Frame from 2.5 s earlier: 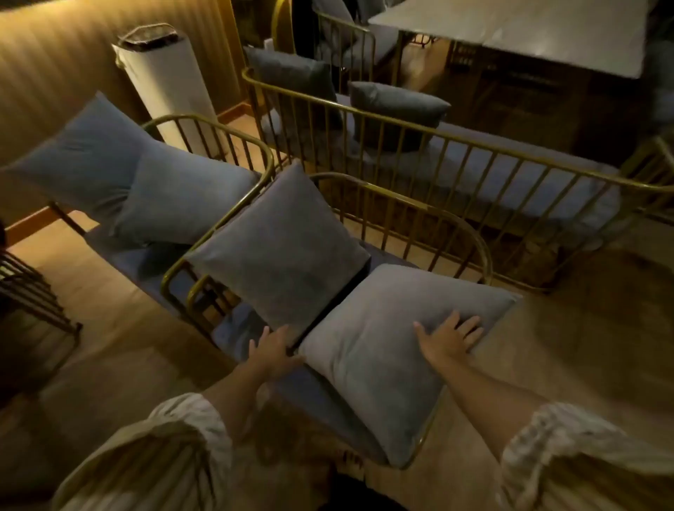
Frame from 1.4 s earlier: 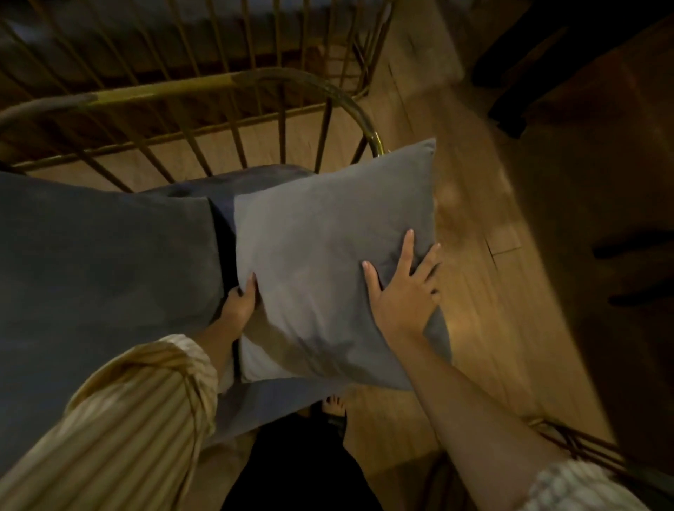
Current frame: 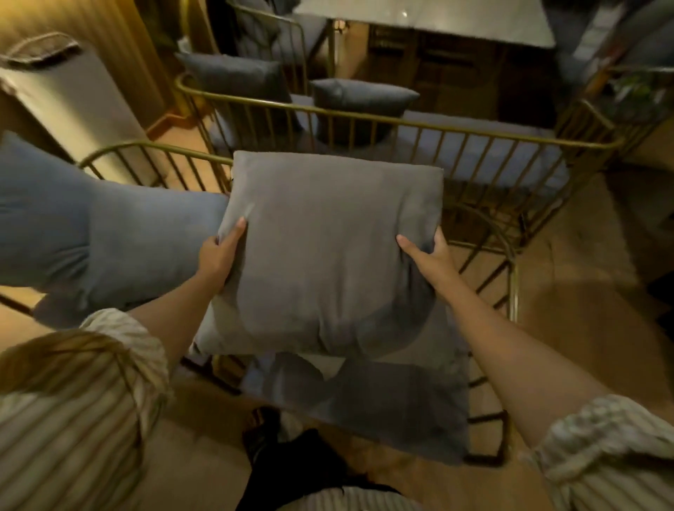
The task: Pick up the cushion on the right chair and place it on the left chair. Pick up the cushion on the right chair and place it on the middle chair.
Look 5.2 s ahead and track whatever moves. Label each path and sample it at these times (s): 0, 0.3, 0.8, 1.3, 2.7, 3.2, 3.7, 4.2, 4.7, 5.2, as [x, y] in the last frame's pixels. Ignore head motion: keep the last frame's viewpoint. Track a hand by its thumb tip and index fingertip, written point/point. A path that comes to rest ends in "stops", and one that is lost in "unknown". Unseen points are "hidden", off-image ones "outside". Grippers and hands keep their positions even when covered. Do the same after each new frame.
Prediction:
grey square cushion: [332, 253] [203, 219] [118, 195] [128, 202] [211, 213] [211, 213] [211, 213] [211, 213] [211, 213] [131, 208]
grey square cushion: [329, 365] [329, 365] [329, 365] [329, 365] [306, 289] [336, 306] [359, 346] [360, 345] [355, 359] [355, 359]
left hand: [242, 218]/[233, 236] [98, 188]/[108, 223] [56, 181]/[39, 188] [110, 207]/[69, 194] [283, 240]/[265, 219] [310, 268]/[289, 243] [328, 334]/[306, 293] [324, 333]/[301, 307] [266, 288]/[247, 265] [114, 231]/[81, 217]
right hand: [395, 236]/[422, 221] [261, 194]/[302, 169] [159, 182]/[198, 159] [189, 205]/[213, 188] [361, 287]/[353, 310] [393, 304]/[400, 330] [406, 343]/[416, 359] [407, 346]/[428, 367] [336, 292]/[365, 285] [207, 224]/[237, 213]

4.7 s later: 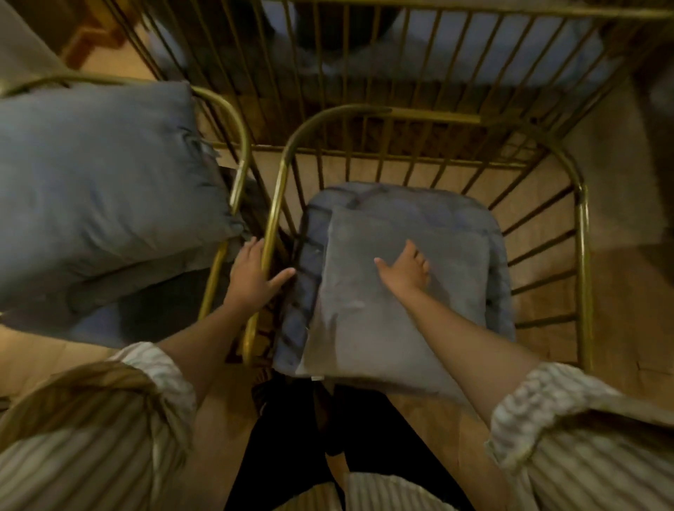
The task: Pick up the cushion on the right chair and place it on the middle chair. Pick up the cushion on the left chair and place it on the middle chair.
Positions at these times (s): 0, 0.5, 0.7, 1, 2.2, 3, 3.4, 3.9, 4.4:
grey square cushion: [105, 184] [60, 180] [67, 181] [84, 189] [416, 105] [425, 146] stops
left hand: [292, 267]/[259, 239] [63, 221]/[6, 208] [20, 192]/outside [6, 176]/outside [331, 43]/[311, 80] [375, 121]/[342, 122] [357, 149]/[327, 139] [185, 173]/[173, 160] [27, 242]/[13, 233]
right hand: [378, 258]/[410, 242] [193, 192]/[228, 170] [139, 153]/[188, 157] [129, 133]/[190, 154] [526, 67]/[534, 98] [501, 128]/[513, 148] [471, 150]/[500, 170] [296, 161]/[322, 162] [122, 197]/[163, 185]

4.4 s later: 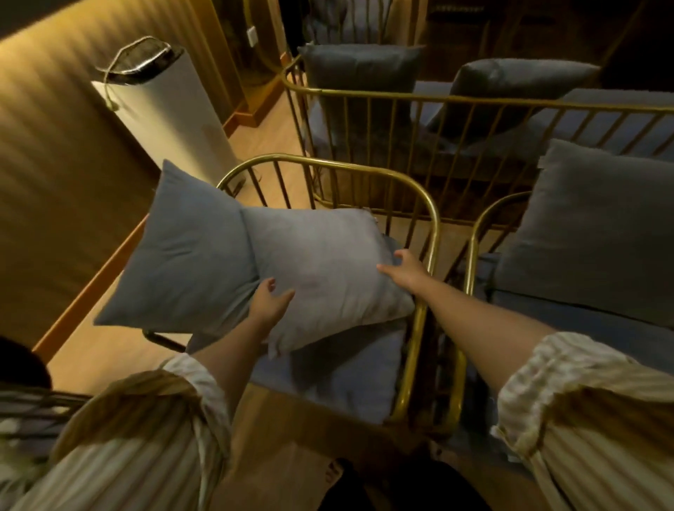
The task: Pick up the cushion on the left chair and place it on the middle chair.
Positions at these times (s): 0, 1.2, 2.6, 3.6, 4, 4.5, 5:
grey square cushion: [326, 272] [322, 273] [597, 311] [600, 340] [589, 336] stops
blue-grey square cushion: [187, 258] [187, 258] [187, 258] [187, 258] [187, 258] [209, 264] [222, 267]
left hand: [294, 294]/[273, 285] [285, 269]/[249, 269] [581, 286]/[524, 254] [501, 313]/[449, 267] [310, 286]/[273, 243] [179, 266]/[137, 245] [176, 259]/[144, 246]
right hand: [376, 264]/[395, 254] [375, 251]/[392, 262] outside [654, 336]/outside [423, 268]/[455, 259] [280, 276]/[311, 270] [270, 274]/[292, 291]

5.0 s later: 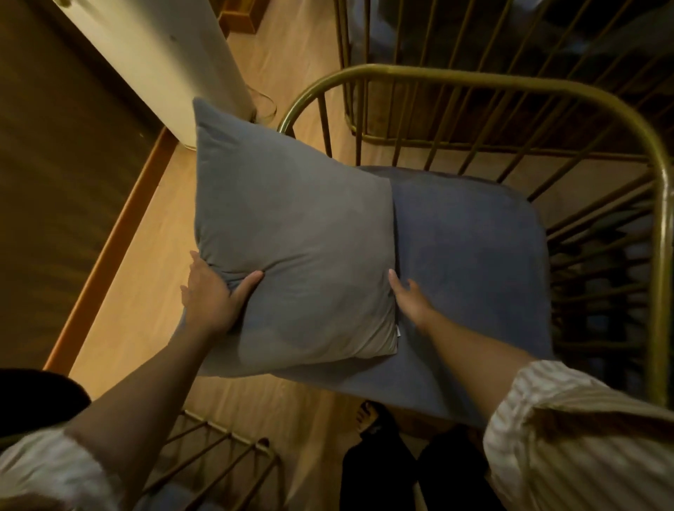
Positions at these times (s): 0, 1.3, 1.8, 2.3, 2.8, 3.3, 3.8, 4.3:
grey square cushion: outside outside outside outside outside outside outside [666, 180]
blue-grey square cushion: [295, 253] [402, 293] [393, 303] [356, 239] stops
left hand: [261, 267]/[198, 246] [362, 322]/[334, 276] [368, 349]/[321, 285] [604, 300]/[564, 229] outside outside outside outside
right hand: [387, 267]/[405, 281] [508, 310]/[494, 315] [494, 309]/[498, 310] outside outside outside outside outside

